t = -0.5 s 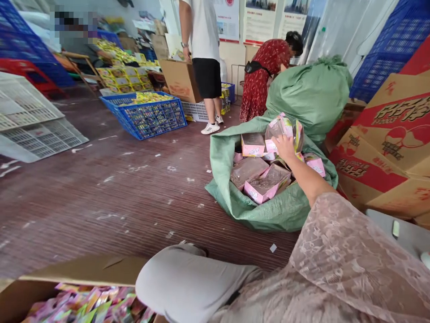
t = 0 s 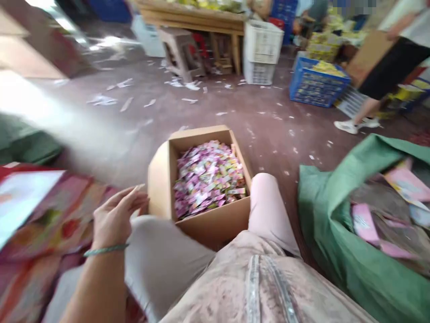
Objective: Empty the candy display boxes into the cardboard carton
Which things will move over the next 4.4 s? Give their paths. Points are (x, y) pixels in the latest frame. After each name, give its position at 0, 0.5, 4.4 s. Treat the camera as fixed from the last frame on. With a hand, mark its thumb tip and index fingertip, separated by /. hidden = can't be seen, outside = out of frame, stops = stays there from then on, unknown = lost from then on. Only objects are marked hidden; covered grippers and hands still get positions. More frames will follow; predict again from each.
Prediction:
candy display box with clear lid: hidden (75, 312) (192, 157)
left hand: (149, 188)/(145, 187) (108, 246)/(93, 256) (188, 151)/(188, 150)

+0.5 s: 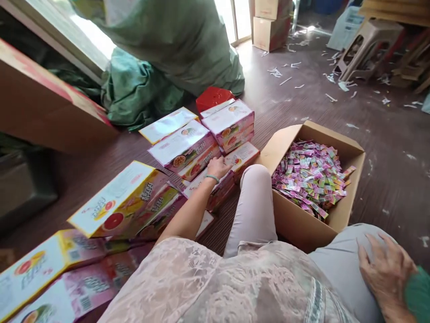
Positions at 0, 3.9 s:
candy display box with clear lid: (208, 184) (322, 156)
left hand: (232, 165)/(223, 163) (324, 149)/(315, 145)
right hand: (364, 244)/(368, 233) (334, 156)/(333, 161)

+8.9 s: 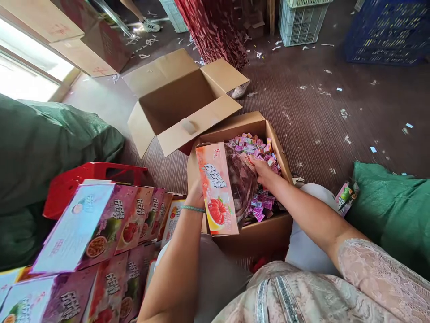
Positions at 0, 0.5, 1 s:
red pomegranate candy display box: (226, 188) (215, 167) (216, 174)

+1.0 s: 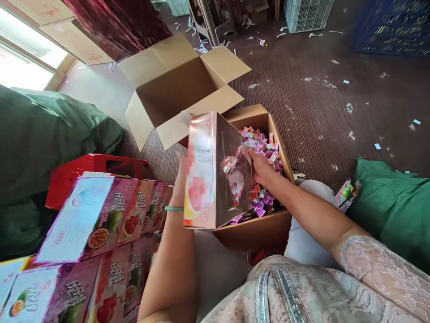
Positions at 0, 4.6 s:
right hand: (246, 151)/(243, 154) (259, 169)/(262, 170)

